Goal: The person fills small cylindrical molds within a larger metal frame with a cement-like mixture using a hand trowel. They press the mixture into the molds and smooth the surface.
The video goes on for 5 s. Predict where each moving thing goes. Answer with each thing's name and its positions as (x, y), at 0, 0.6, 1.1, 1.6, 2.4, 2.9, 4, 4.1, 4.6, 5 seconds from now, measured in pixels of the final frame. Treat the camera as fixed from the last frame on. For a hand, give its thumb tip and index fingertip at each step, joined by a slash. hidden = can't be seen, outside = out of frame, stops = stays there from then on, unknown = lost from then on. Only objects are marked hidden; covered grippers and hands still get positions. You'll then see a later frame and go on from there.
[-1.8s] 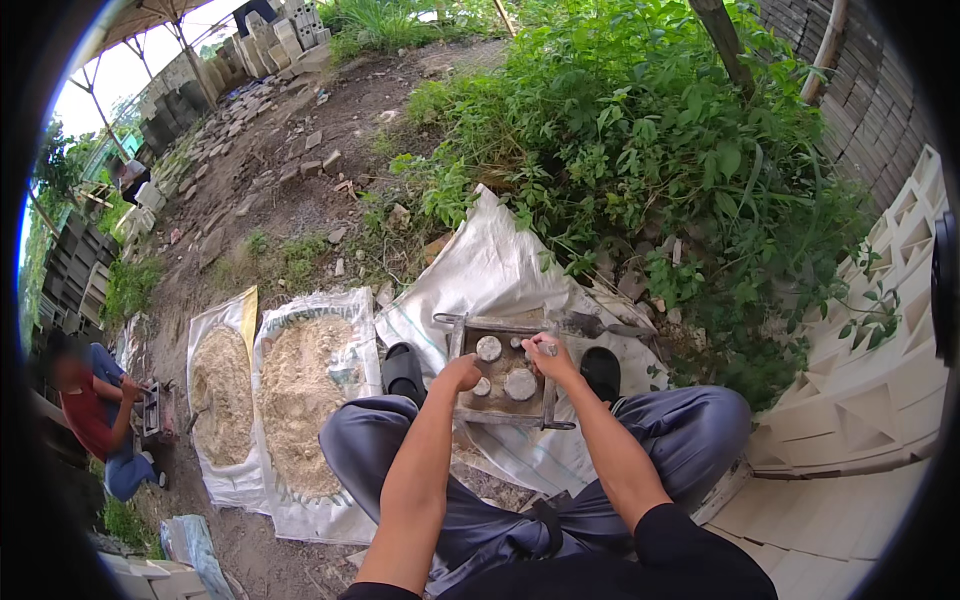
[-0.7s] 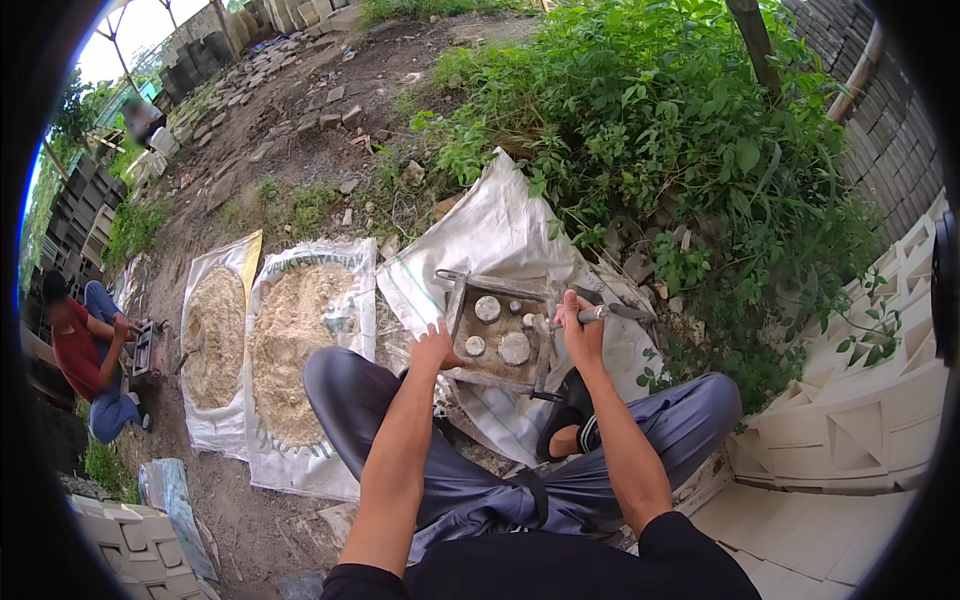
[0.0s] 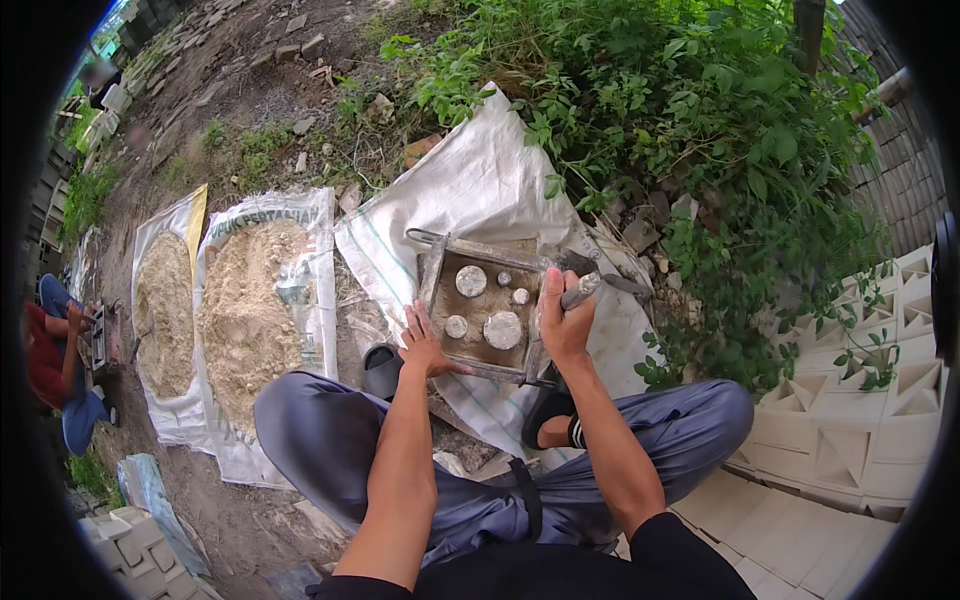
metal tamping rod: (571, 297) (548, 331) (582, 324) (589, 313) (565, 334) (582, 347) (582, 287) (591, 290) (578, 276) (582, 275)
right hand: (549, 274)/(551, 302) (535, 305)/(540, 327) (577, 291)/(563, 314) (587, 283)/(571, 307) (556, 308)/(549, 330) (571, 316)/(556, 337) (576, 265)/(562, 287) (581, 268)/(566, 289) (573, 257)/(563, 279) (573, 254)/(565, 272)

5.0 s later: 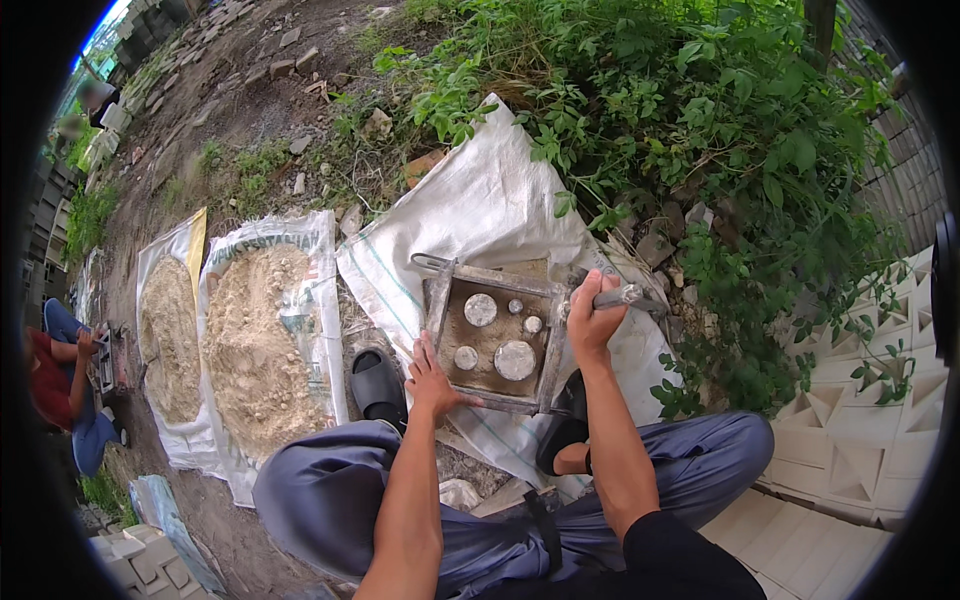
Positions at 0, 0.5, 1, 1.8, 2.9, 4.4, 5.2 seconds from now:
metal tamping rod: (598, 301) (585, 303) (615, 305) (592, 317) (592, 362) (592, 389) (572, 399)
right hand: (589, 279)/(581, 298) (581, 277)/(577, 294) (595, 278)/(583, 299) (584, 298)/(573, 319) (572, 329)/(566, 349) (569, 362)/(562, 381) (563, 371)/(555, 392)

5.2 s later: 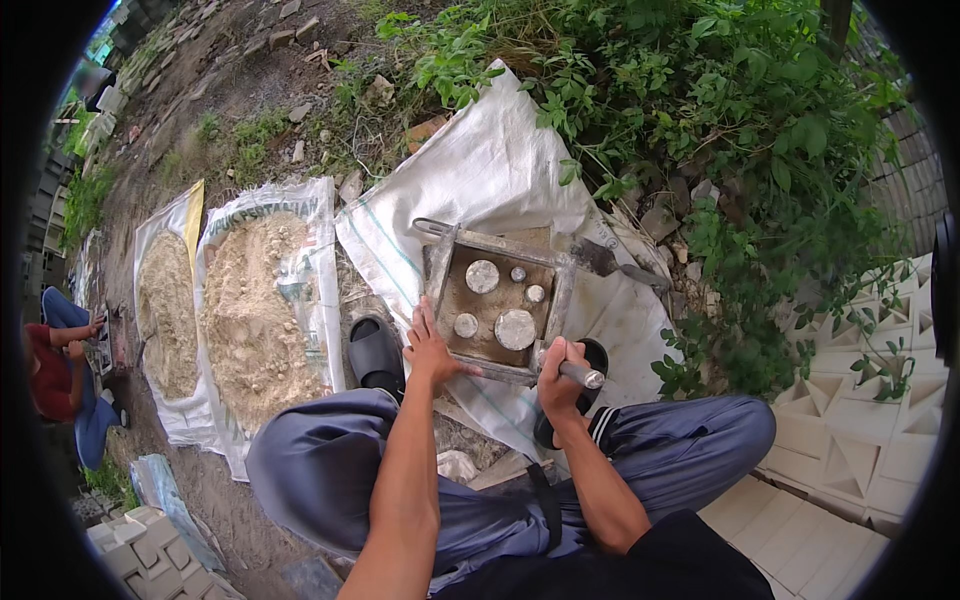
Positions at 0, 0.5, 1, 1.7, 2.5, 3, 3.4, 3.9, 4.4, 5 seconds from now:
metal tamping rod: (570, 371) (595, 375) (569, 359) (595, 369) (586, 307) (591, 341) (546, 336) (575, 364) (573, 359) (572, 353)
right hand: (561, 342)/(553, 363) (570, 337)/(562, 355) (563, 337)/(554, 351) (575, 342)/(562, 357) (577, 292)/(564, 312) (569, 307)/(563, 326) (537, 316)/(540, 333) (559, 333)/(553, 348) stops

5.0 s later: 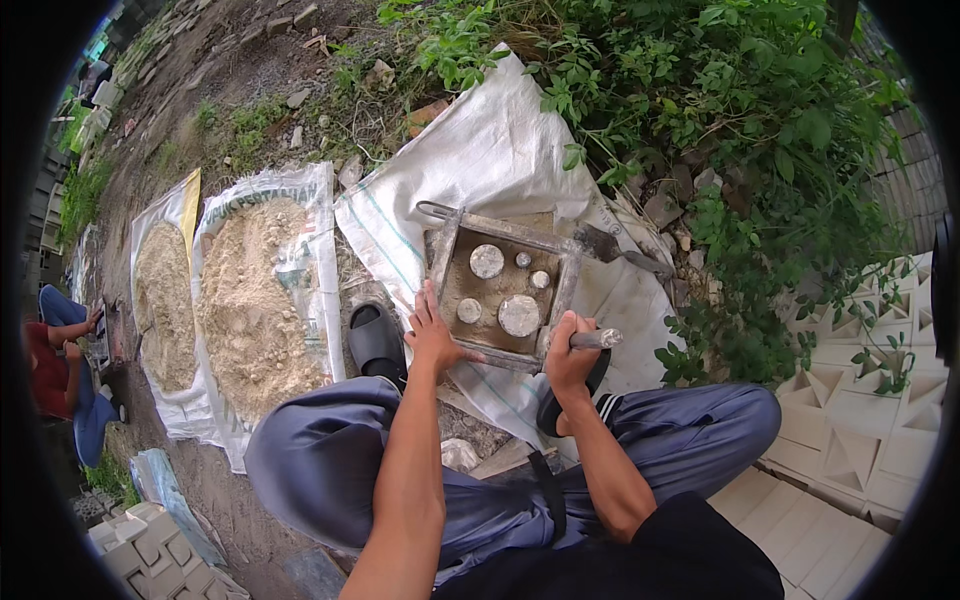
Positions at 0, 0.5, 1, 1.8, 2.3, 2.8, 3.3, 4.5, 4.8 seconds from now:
metal tamping rod: (582, 339) (588, 356) (606, 299) (592, 248) (619, 258) (607, 256) (613, 267) (593, 240) (576, 234)
right hand: (573, 320)/(564, 336) (573, 320)/(565, 340) (585, 275)/(578, 293) (585, 229)/(580, 251) (599, 232)/(591, 252) (594, 236)/(588, 258) (615, 234)/(598, 268) (580, 218)/(579, 245) (551, 210)/(553, 235)

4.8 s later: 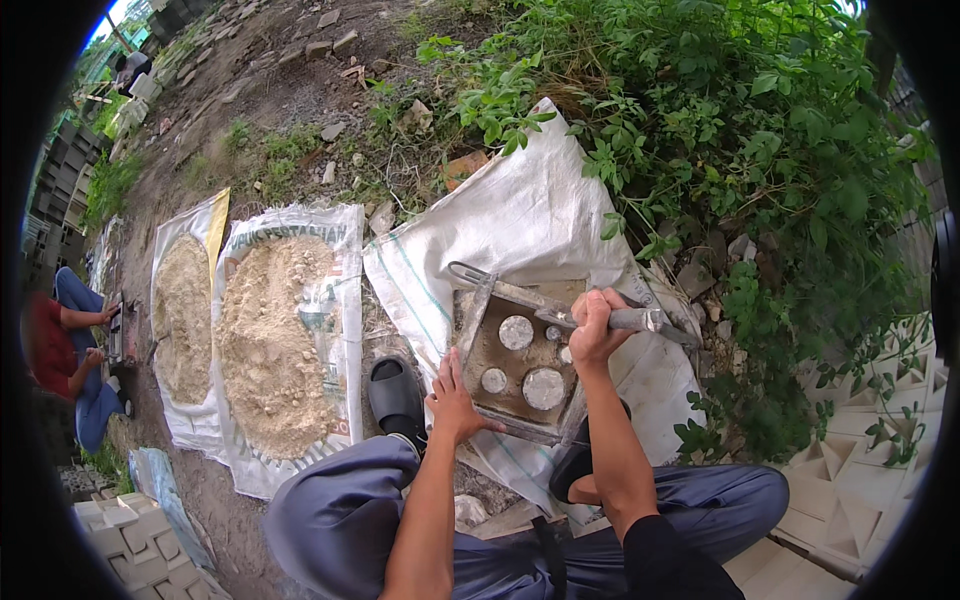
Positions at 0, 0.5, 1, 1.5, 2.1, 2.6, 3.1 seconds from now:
metal tamping rod: (607, 318) (530, 288) (554, 289) (520, 280) (513, 312) (508, 330) (481, 324)
right hand: (585, 292)/(585, 317) (517, 271)/(526, 294) (544, 259)/(549, 290) (506, 253)/(512, 283) (483, 296)/(494, 315) (479, 315)/(485, 333) (449, 319)/(466, 337)

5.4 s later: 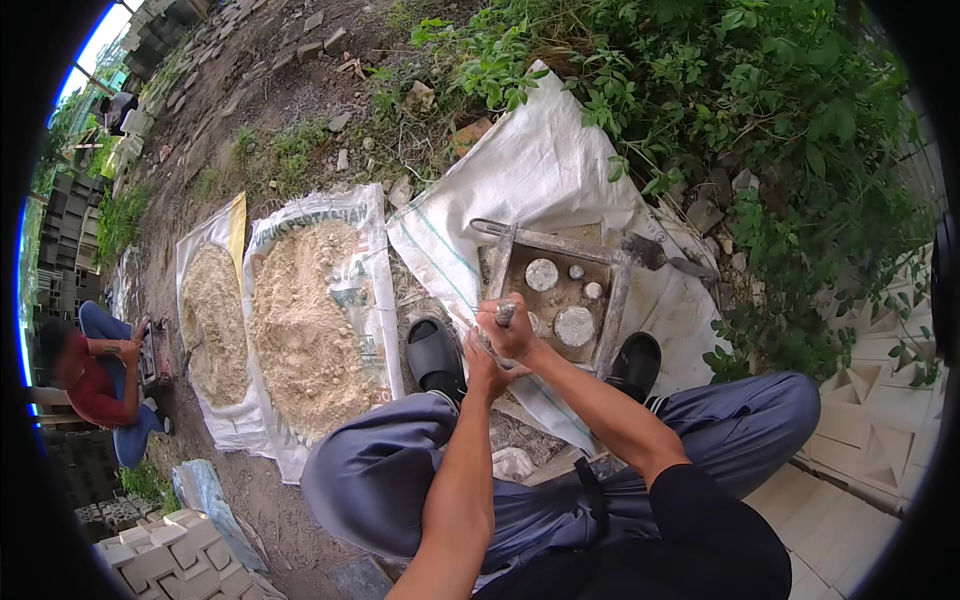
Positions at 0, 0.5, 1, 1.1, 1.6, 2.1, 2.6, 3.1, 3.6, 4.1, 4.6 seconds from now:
metal tamping rod: (504, 316) (529, 302) (528, 307) (529, 287) (535, 312) (550, 286) (554, 309) (539, 307) (549, 327) (556, 308) (536, 301)
right hand: (483, 312)/(498, 322) (488, 304)/(504, 319) (500, 295)/(507, 312) (499, 286)/(503, 307) (508, 303)/(521, 313) (514, 291)/(526, 308) (521, 300)/(536, 320) (514, 313)/(525, 331) (521, 315)/(529, 334) (518, 299)/(527, 321) (511, 293)/(519, 316)

